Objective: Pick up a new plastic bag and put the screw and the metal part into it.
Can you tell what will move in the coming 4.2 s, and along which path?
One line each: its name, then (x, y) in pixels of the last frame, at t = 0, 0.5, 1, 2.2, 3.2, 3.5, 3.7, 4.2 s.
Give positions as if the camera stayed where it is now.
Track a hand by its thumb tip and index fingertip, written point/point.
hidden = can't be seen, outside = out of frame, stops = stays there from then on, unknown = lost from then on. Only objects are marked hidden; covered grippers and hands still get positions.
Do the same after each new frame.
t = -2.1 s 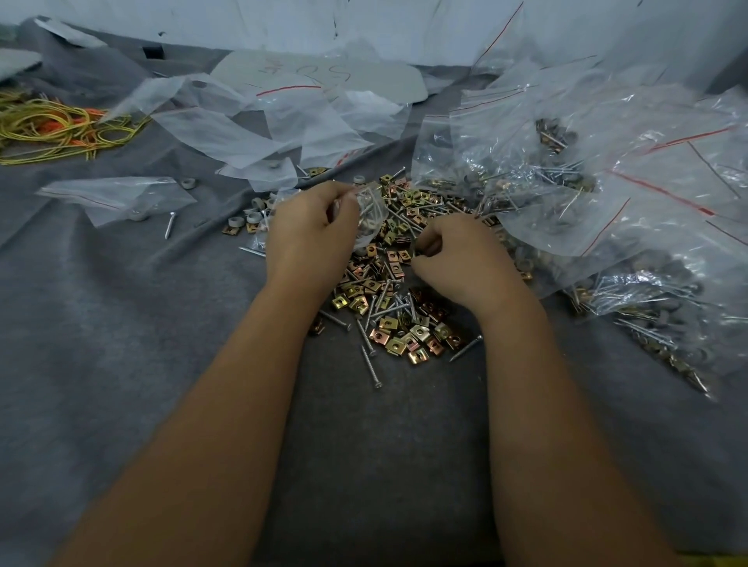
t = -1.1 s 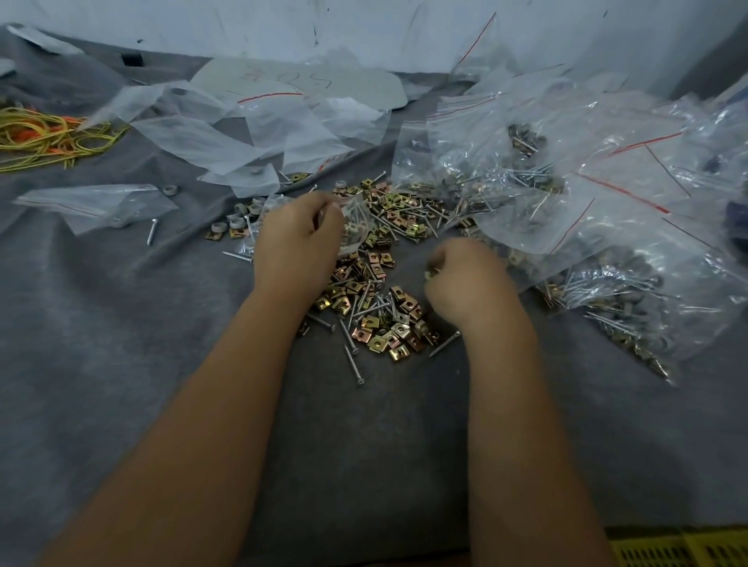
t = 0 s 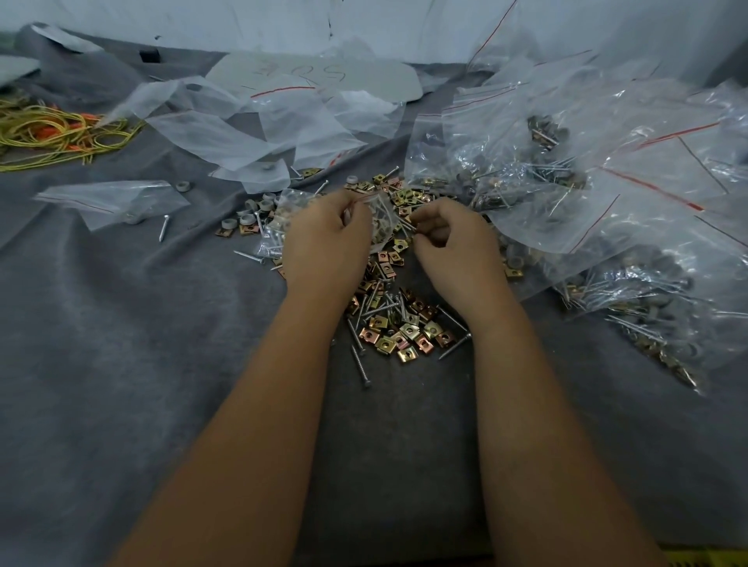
clear zip bag with hardware: (373, 221) (378, 222) (283, 223) (363, 216) (362, 217) (282, 220) (361, 215) (351, 207)
left hand: (353, 203)/(370, 206) (359, 204)/(370, 209) (344, 195)/(362, 208) (336, 200)/(357, 210) (336, 202)/(358, 211) (349, 199)/(372, 200) (335, 196)/(360, 197) (319, 193)/(344, 199)
right hand: (415, 235)/(406, 216) (419, 227)/(410, 218) (363, 210)/(348, 190) (386, 245)/(390, 228) (404, 226)/(398, 220) (362, 223)/(354, 211) (391, 210)/(375, 187) (410, 248)/(393, 230)

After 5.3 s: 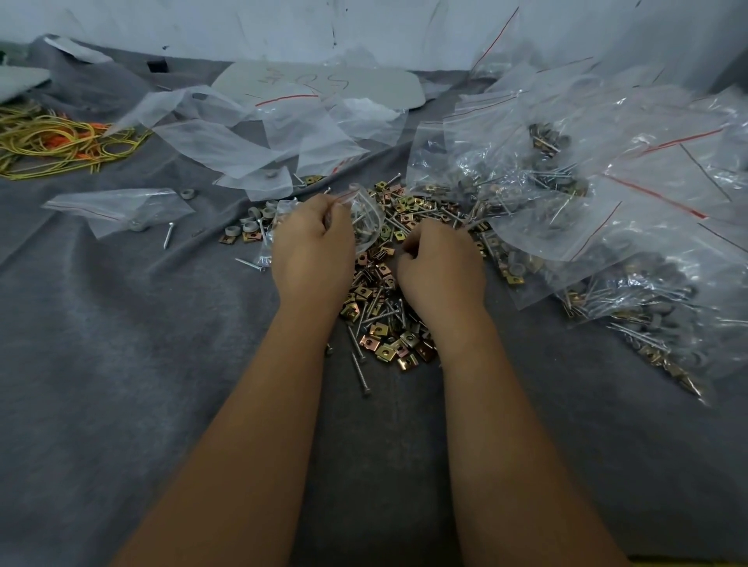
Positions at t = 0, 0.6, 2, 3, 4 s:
clear zip bag with hardware: (359, 217) (357, 221) (356, 222) (368, 223) (313, 206)
left hand: (331, 207)/(348, 218) (326, 208)/(343, 220) (326, 209)/(348, 216) (352, 204)/(359, 193) (278, 191)/(301, 183)
right hand: (405, 245)/(405, 243) (409, 215)/(396, 197) (413, 242)/(405, 237) (394, 211)/(394, 196) (360, 252)/(345, 245)

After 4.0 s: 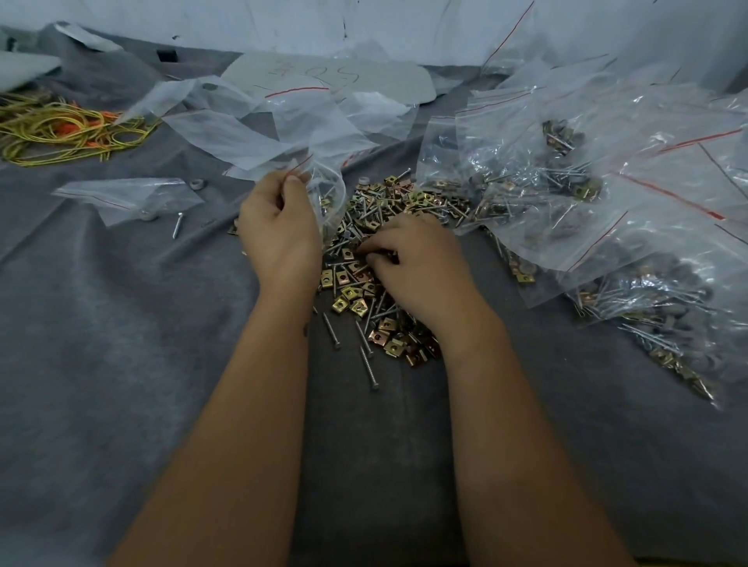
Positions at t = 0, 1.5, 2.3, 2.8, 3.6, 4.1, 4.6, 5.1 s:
clear zip bag with hardware: (324, 199) (332, 205) (351, 210) (350, 220) (342, 207) (353, 222) (304, 198) (321, 210)
brass square clip nut: hidden hidden (369, 196) (350, 199) hidden hidden hidden hidden
left hand: (289, 183)/(313, 174) (302, 190)/(325, 180) (327, 188)/(350, 194) (331, 188)/(357, 189) (317, 184)/(340, 190) (338, 193)/(361, 193) (266, 176)/(288, 161) (304, 175)/(324, 167)
right hand: (369, 246)/(354, 238) (343, 234)/(346, 237) (377, 191)/(367, 189) (359, 201)/(348, 180) (375, 251)/(367, 240) (361, 217)/(358, 207) (426, 195)/(408, 173) (358, 238)/(364, 219)

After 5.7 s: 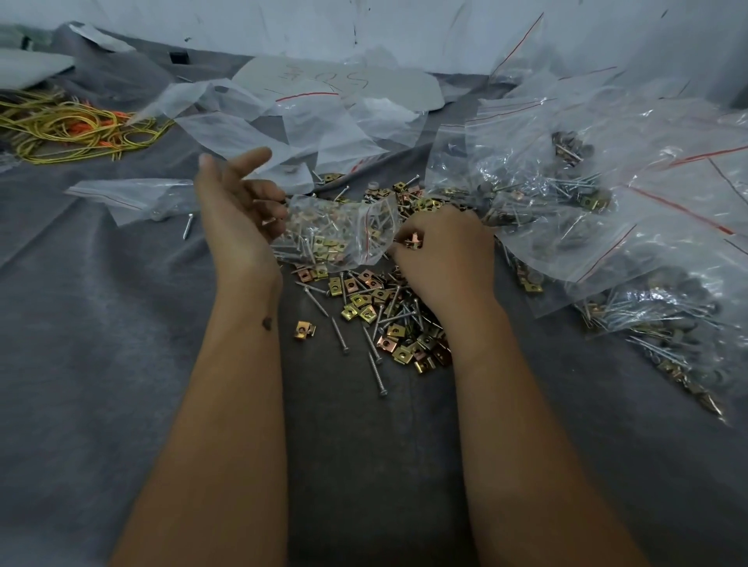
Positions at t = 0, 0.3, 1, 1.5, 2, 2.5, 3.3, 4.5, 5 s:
clear zip bag with hardware: (333, 231) (360, 226) (331, 208) (357, 217) (368, 224) (370, 226) (371, 224) (369, 223) (279, 192)
left hand: (209, 163)/(274, 153) (370, 223)/(363, 198) (303, 183)/(321, 185) (341, 194)/(357, 197) (352, 200)/(361, 200) (355, 200)/(366, 199) (355, 199)/(367, 197) (350, 196)/(369, 199) (238, 152)/(263, 139)
right hand: (388, 235)/(394, 229) (430, 224)/(414, 205) (376, 208)/(365, 202) (423, 206)/(423, 170) (413, 199)/(415, 181) (413, 205)/(410, 177) (437, 236)/(427, 229) (402, 214)/(404, 201) (358, 176)/(361, 138)

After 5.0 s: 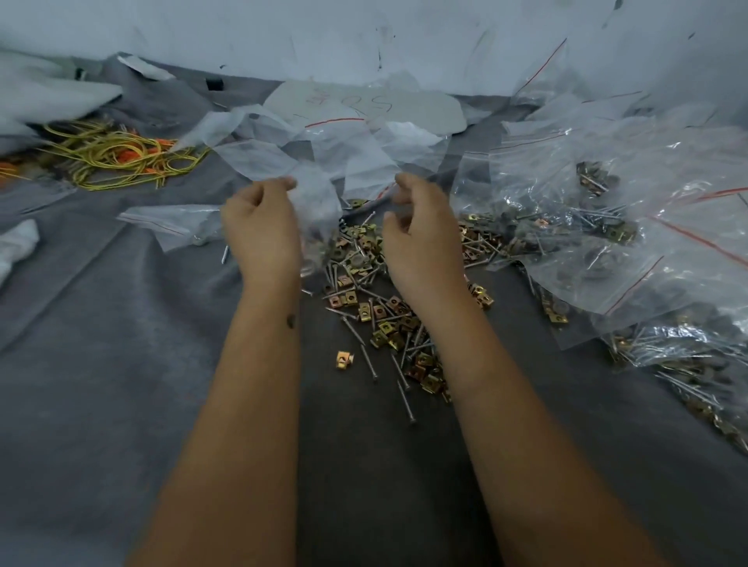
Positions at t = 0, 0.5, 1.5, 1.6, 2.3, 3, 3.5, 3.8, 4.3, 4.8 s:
clear zip bag with hardware: (311, 222) (268, 226) (321, 233) (322, 234) (329, 242) (325, 239) (327, 238) (317, 233) stops
left hand: (277, 188)/(301, 176) (237, 188)/(259, 179) (298, 213)/(320, 210) (300, 215)/(323, 214) (314, 217)/(336, 215) (303, 218)/(326, 213) (306, 217)/(328, 216) (290, 215)/(314, 212) (292, 214)/(315, 210) (298, 215)/(322, 212)
right hand: (387, 210)/(391, 174) (289, 257)/(283, 240) (374, 230)/(363, 216) (365, 246)/(362, 235) (340, 231)/(335, 221) (350, 270)/(358, 266) (353, 226)/(350, 226) (356, 237)/(351, 240) (334, 245)/(347, 244) (371, 226)/(344, 182)

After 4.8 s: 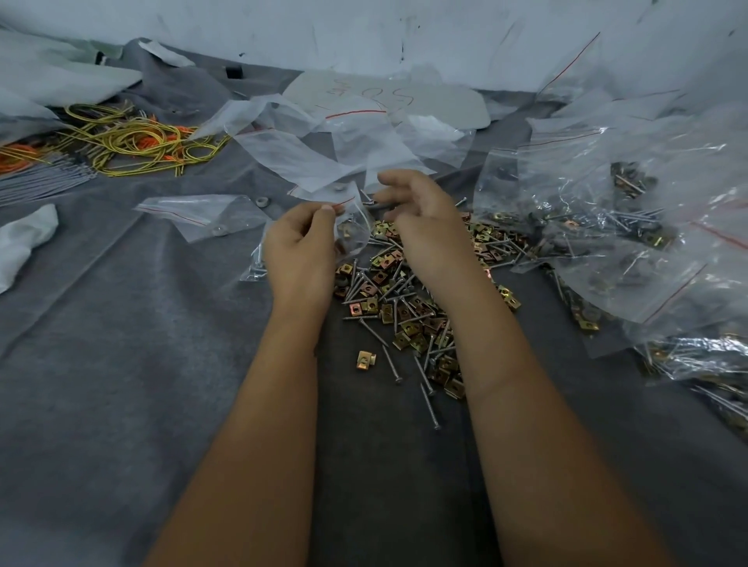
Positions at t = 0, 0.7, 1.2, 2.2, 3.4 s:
clear zip bag with hardware: (346, 231) (404, 212) (429, 227) (431, 248) (428, 250)
left hand: (324, 208)/(349, 205) (360, 170)/(379, 163) (388, 183)/(393, 186) (407, 214)/(414, 216) (421, 214)/(432, 216)
right hand: (398, 222)/(372, 175) (437, 196)/(449, 176) (478, 195)/(482, 188) (461, 220)/(466, 213) (433, 215)/(437, 212)

